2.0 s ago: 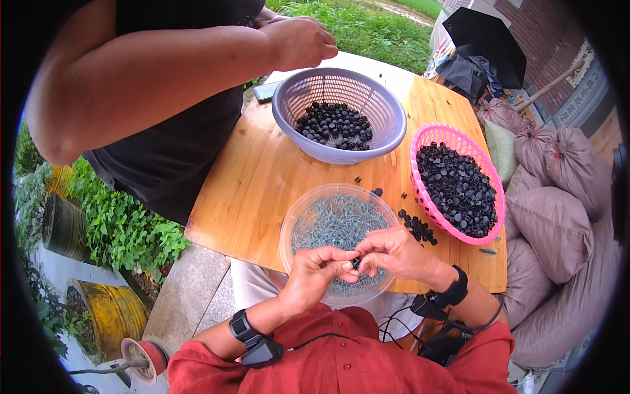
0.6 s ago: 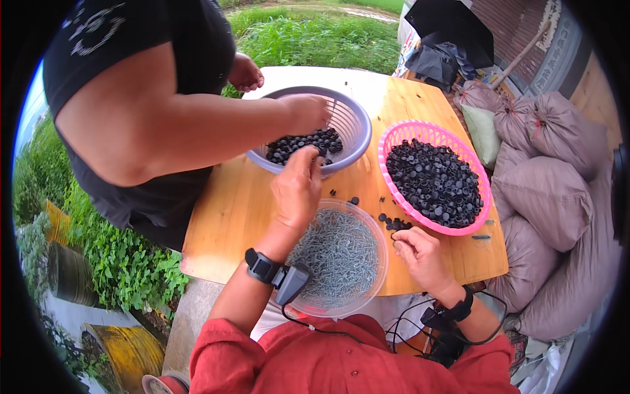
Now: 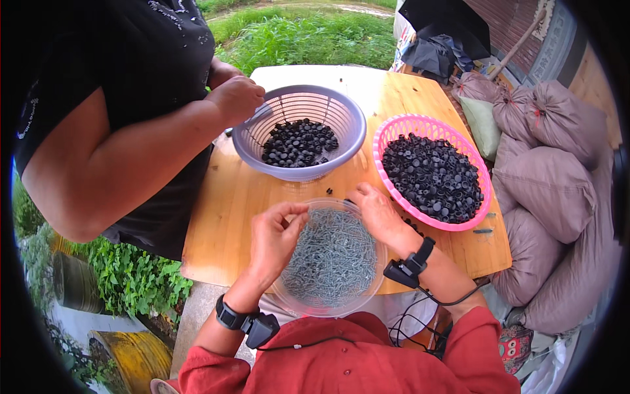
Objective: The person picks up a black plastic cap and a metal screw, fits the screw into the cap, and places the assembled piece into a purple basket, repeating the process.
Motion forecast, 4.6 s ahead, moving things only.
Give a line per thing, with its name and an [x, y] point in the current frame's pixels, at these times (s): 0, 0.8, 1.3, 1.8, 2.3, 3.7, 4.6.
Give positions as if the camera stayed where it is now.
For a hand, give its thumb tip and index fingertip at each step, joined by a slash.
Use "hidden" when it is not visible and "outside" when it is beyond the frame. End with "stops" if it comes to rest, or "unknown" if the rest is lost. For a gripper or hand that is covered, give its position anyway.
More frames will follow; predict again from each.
black plastic cap: [329, 190] hidden hidden [318, 217] hidden hidden hidden
black plastic cap: [349, 201] [368, 208] [380, 212] stops
black plastic cap: hidden hidden hidden [400, 236] [414, 256] hidden hidden
left hand: [305, 215]/[304, 210] [318, 198]/[327, 190] [324, 193]/[326, 192] [319, 224]/[321, 219] [394, 285]/[398, 279] [332, 297]/[333, 288] [341, 316]/[348, 308]
right hand: [358, 208]/[352, 196] [385, 221]/[382, 219] [395, 240]/[394, 236] [406, 245]/[405, 233] [417, 262]/[416, 252] [360, 301]/[359, 296] [350, 309]/[351, 304]

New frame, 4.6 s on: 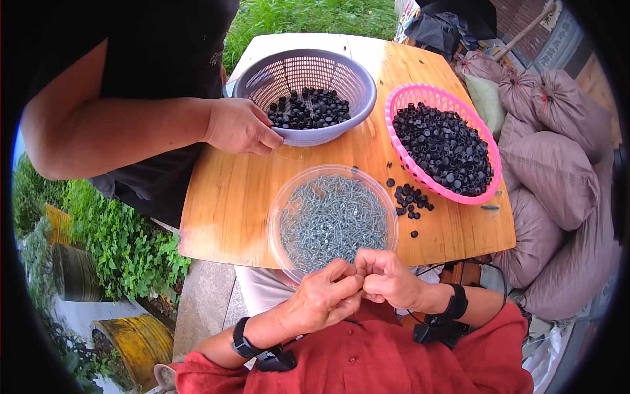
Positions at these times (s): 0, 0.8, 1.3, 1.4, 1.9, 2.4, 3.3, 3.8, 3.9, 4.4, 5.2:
black plastic cap: hidden hidden hidden hidden [365, 285] [367, 284] [326, 177] hidden hidden hidden hidden
small metal screw: hidden hidden hidden hidden hidden hidden [357, 212] [360, 227] hidden hidden hidden
left hand: [353, 292]/[362, 284] [366, 296]/[365, 280] [367, 308]/[360, 303] [369, 308]/[359, 303] [365, 294]/[364, 281] [360, 273]/[368, 266] [325, 185]/[324, 171] [357, 236]/[359, 224] [359, 251]/[362, 241] [370, 292]/[372, 291] [368, 287]/[373, 284]
right hand: [362, 285]/[364, 279] [369, 286]/[368, 281] [374, 301]/[373, 297] [375, 302]/[373, 297] [379, 298]/[375, 287] [374, 269]/[373, 260] [368, 213]/[363, 211] [365, 221]/[363, 223] [371, 239]/[369, 239] [385, 291]/[382, 283] [384, 283]/[390, 279]

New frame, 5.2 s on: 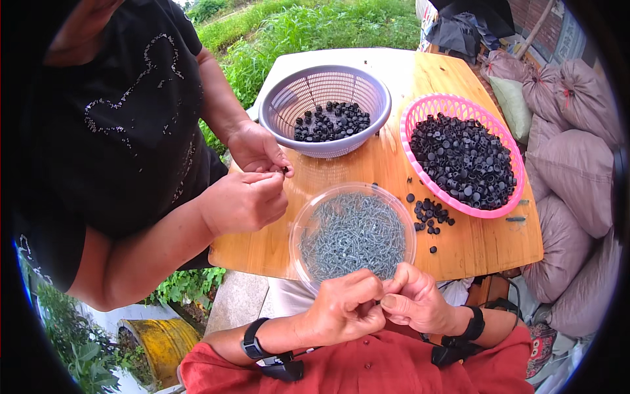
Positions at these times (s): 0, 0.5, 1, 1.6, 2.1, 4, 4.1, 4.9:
black plastic cap: hidden [383, 281] [377, 268] [370, 252] [367, 251] [369, 258] stops
black plastic cap: hidden hidden hidden [391, 250] [375, 250] [383, 256] [383, 256] [377, 262]
left hand: [375, 303]/[378, 300] [380, 292]/[379, 281] [390, 297]/[386, 292] [367, 258]/[363, 250] [362, 253]/[366, 243] [362, 266]/[366, 250] stops
right hand: [389, 299]/[396, 295] [392, 278]/[394, 274] [397, 282]/[401, 282] [394, 254]/[395, 246] [379, 256]/[375, 244] [387, 265]/[387, 251] [386, 265]/[386, 251] [385, 268]/[384, 257]

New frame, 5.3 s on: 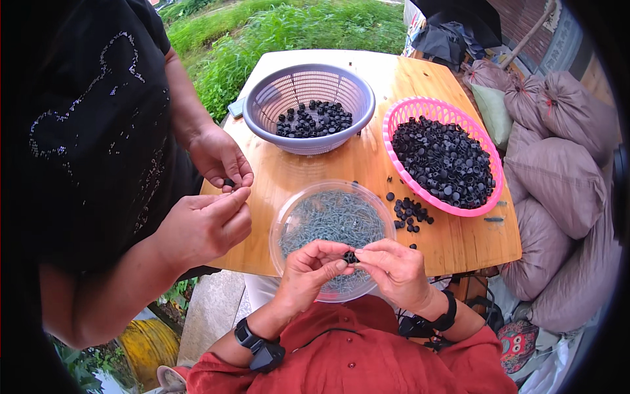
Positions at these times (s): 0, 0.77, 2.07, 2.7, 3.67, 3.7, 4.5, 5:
right hand: [364, 262]/[361, 253] [363, 263]/[357, 261] [349, 259]/[331, 249] [350, 254]/[343, 240] [360, 264]/[360, 253] [360, 265]/[359, 254] [354, 254]/[355, 240] [354, 252]/[352, 241]

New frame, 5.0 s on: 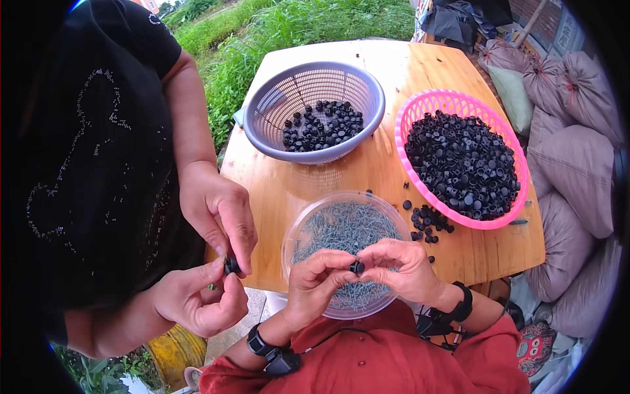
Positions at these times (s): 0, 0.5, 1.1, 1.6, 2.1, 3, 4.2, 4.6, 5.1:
black plastic cap: [356, 267] [359, 276] [357, 280] stops
left hand: [351, 275]/[354, 263] [352, 282]/[357, 269] [351, 286]/[353, 273] [353, 288]/[355, 276] [352, 290]/[360, 278] [353, 288]/[354, 275] [348, 282]/[357, 267] [350, 288]/[359, 271] [351, 288]/[358, 272]
right hand: [365, 275]/[363, 262] [367, 283]/[369, 275] [366, 285]/[367, 278] [367, 287]/[369, 279] [369, 289]/[371, 280] [370, 287]/[373, 280] [379, 287]/[377, 281] [376, 288]/[372, 281] [373, 285]/[364, 280]

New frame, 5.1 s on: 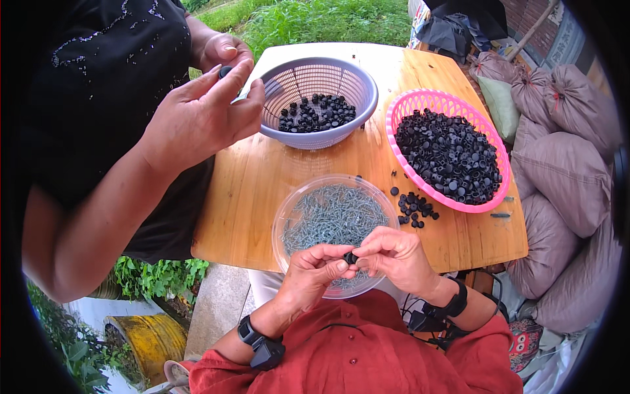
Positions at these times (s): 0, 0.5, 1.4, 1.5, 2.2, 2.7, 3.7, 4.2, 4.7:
black plastic cap: [349, 258] [350, 259] [341, 260] [341, 260] [337, 256] [345, 258] [359, 262] [353, 262] [352, 263]
left hand: [342, 263]/[349, 248] [342, 265]/[347, 249] [335, 266]/[339, 251] [335, 265]/[338, 251] [330, 262]/[333, 247] [341, 268]/[342, 248] [351, 272]/[357, 254] [348, 271]/[355, 252] [348, 272]/[351, 255]
right hand: [363, 259]/[355, 254] [359, 261]/[360, 253] [346, 263]/[336, 252] [346, 262]/[336, 252] [340, 260]/[325, 249] [351, 262]/[334, 260] [364, 269]/[357, 255] stops

